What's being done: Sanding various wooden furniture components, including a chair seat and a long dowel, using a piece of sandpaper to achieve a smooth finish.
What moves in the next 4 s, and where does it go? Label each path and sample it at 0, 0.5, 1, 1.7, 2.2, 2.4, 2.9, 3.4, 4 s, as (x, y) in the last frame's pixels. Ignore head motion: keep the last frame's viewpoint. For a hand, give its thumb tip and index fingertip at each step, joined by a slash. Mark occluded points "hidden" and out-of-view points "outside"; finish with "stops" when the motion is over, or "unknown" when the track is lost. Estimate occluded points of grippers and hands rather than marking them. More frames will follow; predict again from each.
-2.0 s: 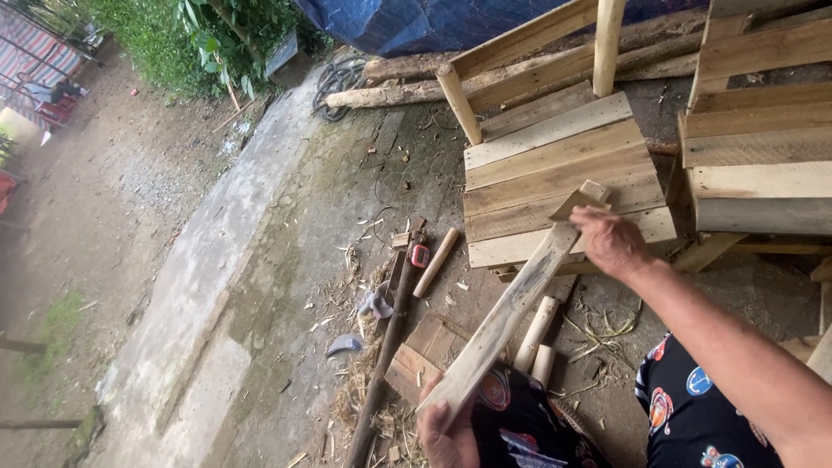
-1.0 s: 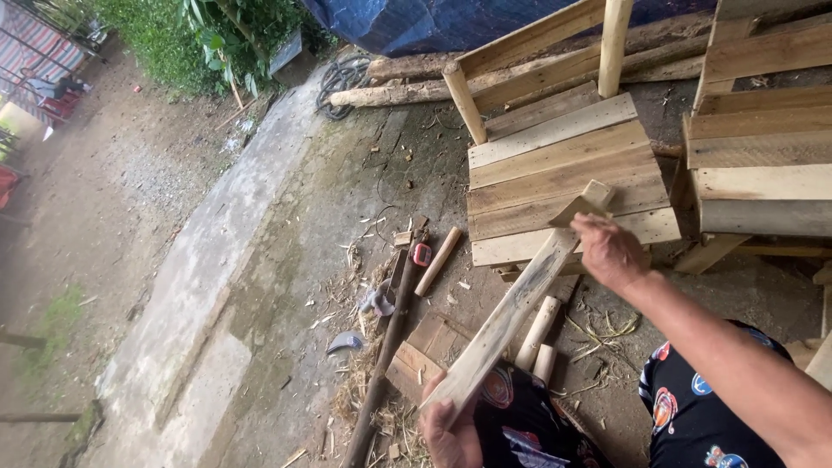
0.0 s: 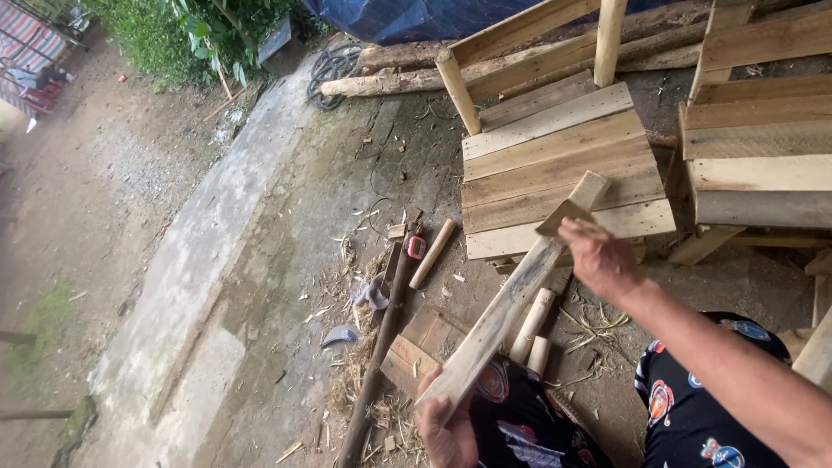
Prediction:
piece of sandpaper: (562, 217) (492, 316) (548, 220) (561, 221) (478, 344) (477, 349) (473, 351) (529, 273) (600, 220)
long narrow wooden slat: (515, 292) (525, 277) (518, 288) (531, 288) (546, 263) (541, 266) (542, 276) (547, 287) (569, 288)
left hand: (452, 403)/(440, 371) (454, 400)/(441, 367) (454, 400)/(446, 368) (479, 406)/(465, 375) (485, 378)/(434, 322) (491, 363)/(427, 313) (506, 363)/(417, 320) (511, 376)/(452, 318) (532, 414)/(530, 356)
right hand: (571, 230)/(562, 230) (519, 326)/(499, 321) (569, 237)/(552, 234) (579, 242)/(561, 236) (515, 367)/(489, 358) (513, 375)/(485, 372) (512, 378)/(486, 368) (557, 304)/(536, 289) (618, 254)/(598, 232)

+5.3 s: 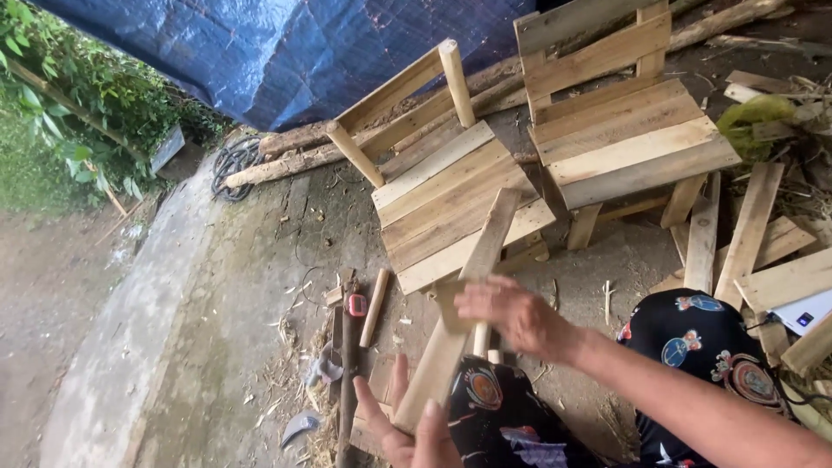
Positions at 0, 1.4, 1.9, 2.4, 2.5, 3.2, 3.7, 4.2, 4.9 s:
piece of sandpaper: (454, 304) (544, 254) (526, 254) (535, 261) (537, 276) (530, 261) (557, 292) (563, 264) (605, 293)
long narrow wooden slat: (463, 306) (533, 302) (524, 291) hidden hidden hidden (532, 305) (498, 307) (592, 243)
left hand: (432, 411)/(353, 383) (529, 313)/(510, 263) (548, 293)/(526, 281) (570, 293)/(568, 288) (572, 284)/(569, 288) (556, 291)/(539, 297) (538, 312)/(526, 295) (432, 349)/(429, 326) (482, 321)/(469, 295)
right hand: (488, 309)/(462, 312) (563, 273)/(548, 257) (560, 286)/(536, 266) (569, 283)/(545, 270) (568, 296)/(546, 284) (567, 282)/(545, 267) (571, 307)/(551, 288) (584, 285)/(569, 270) (639, 292)/(607, 268)

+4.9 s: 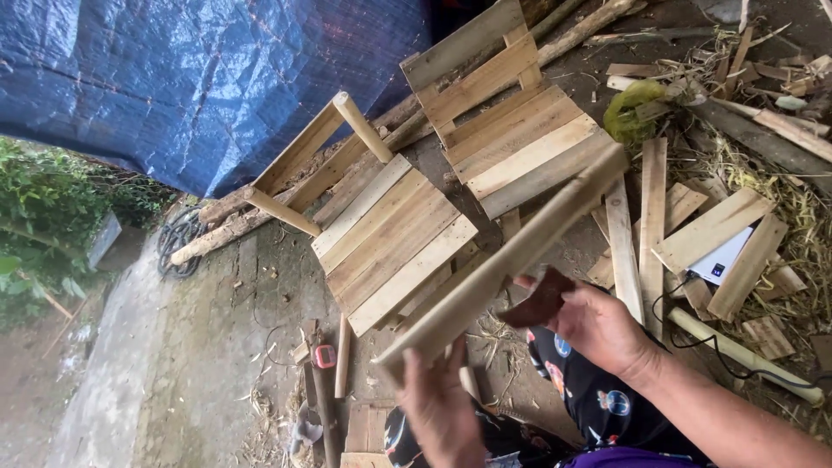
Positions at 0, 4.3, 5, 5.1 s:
piece of sandpaper: (537, 302) (608, 260) (540, 298) (531, 302)
long narrow wooden slat: (510, 260) (620, 234) stops
right hand: (565, 296)/(536, 277) (619, 254)/(620, 261) (567, 288)/(552, 284) (616, 254)/(606, 245)

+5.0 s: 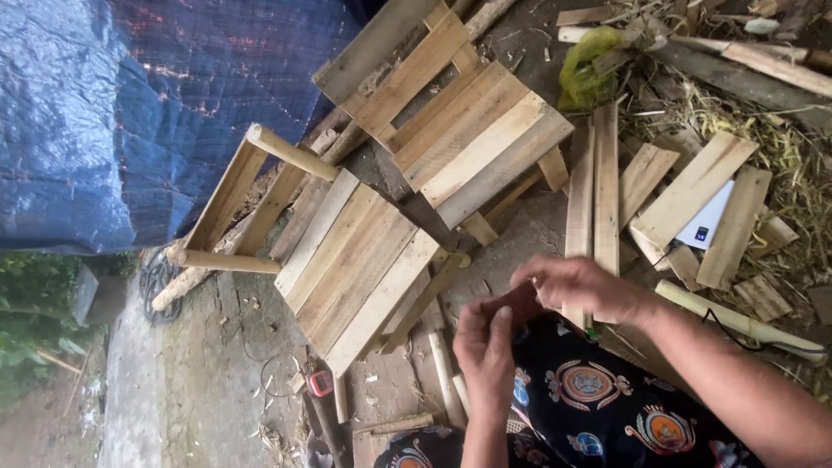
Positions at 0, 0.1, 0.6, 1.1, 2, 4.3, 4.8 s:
piece of sandpaper: (516, 304) (502, 316) (464, 376) (461, 387) (468, 393) (398, 305) (404, 299)
short wooden board: (732, 227) (732, 227) (725, 211) (728, 210) (708, 200) hidden hidden
left hand: (506, 316)/(502, 303) (491, 324)/(491, 315) (441, 376)/(436, 377) (438, 389)/(434, 387) (444, 396)/(441, 392) unknown
right hand: (545, 286)/(530, 282) (599, 231)/(588, 220) (704, 263)/(746, 248) (684, 261)/(738, 241) (666, 258)/(717, 222) (408, 306)/(416, 314) (414, 300)/(421, 307)

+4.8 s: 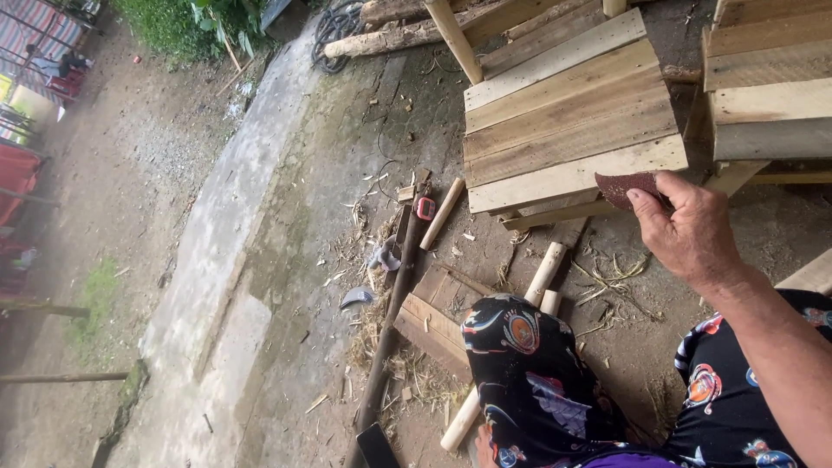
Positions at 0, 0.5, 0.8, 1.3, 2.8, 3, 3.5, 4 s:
piece of sandpaper: (627, 189) (623, 187) (618, 180) (588, 183) (707, 204) (704, 203) (600, 174) (478, 238)
long wooden dowel: (462, 419) (469, 430) (461, 361) (561, 224) (435, 303) (417, 269) (465, 232) (470, 262)
right hand: (639, 196)/(640, 208) (638, 195)/(637, 201) (631, 185)/(639, 202) (597, 182)/(580, 183) (727, 213)/(707, 220) (719, 216)/(703, 221) (618, 205)/(607, 184) (503, 274)/(483, 261)

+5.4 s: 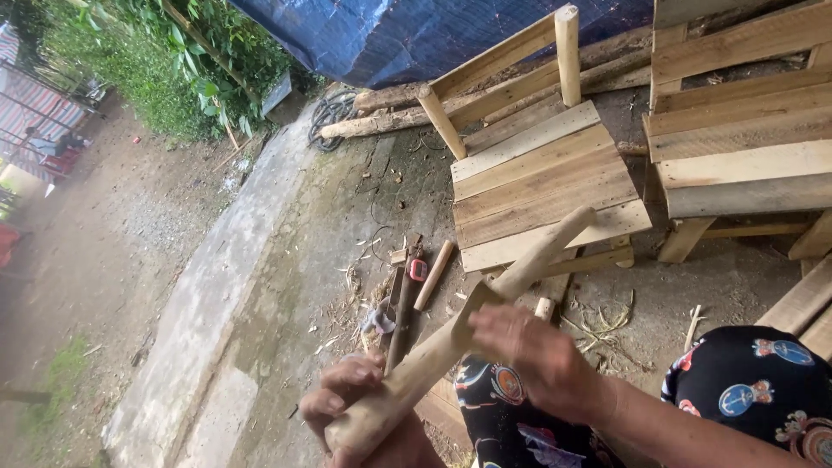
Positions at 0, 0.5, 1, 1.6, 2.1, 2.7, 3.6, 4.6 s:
piece of sandpaper: (476, 309) (475, 352) (467, 379) (517, 285) (534, 271) (561, 231) (559, 209) (575, 203)
long wooden dowel: (458, 334) (478, 332) (493, 337) (496, 351) (485, 348) (471, 341) (462, 328) (485, 327)
left hand: outside/(347, 406) (364, 445)/(370, 443) (398, 452)/outside (416, 465)/outside outside (375, 461)/(371, 455) (355, 441)/(345, 439) (387, 441)/(384, 447)
right hand: (503, 337)/(479, 328) (502, 374)/(478, 366) (486, 406)/(468, 396) (536, 320)/(518, 307) (546, 311)/(530, 296) (563, 256)/(551, 240) (564, 212)/(556, 220) (583, 214)/(567, 213)

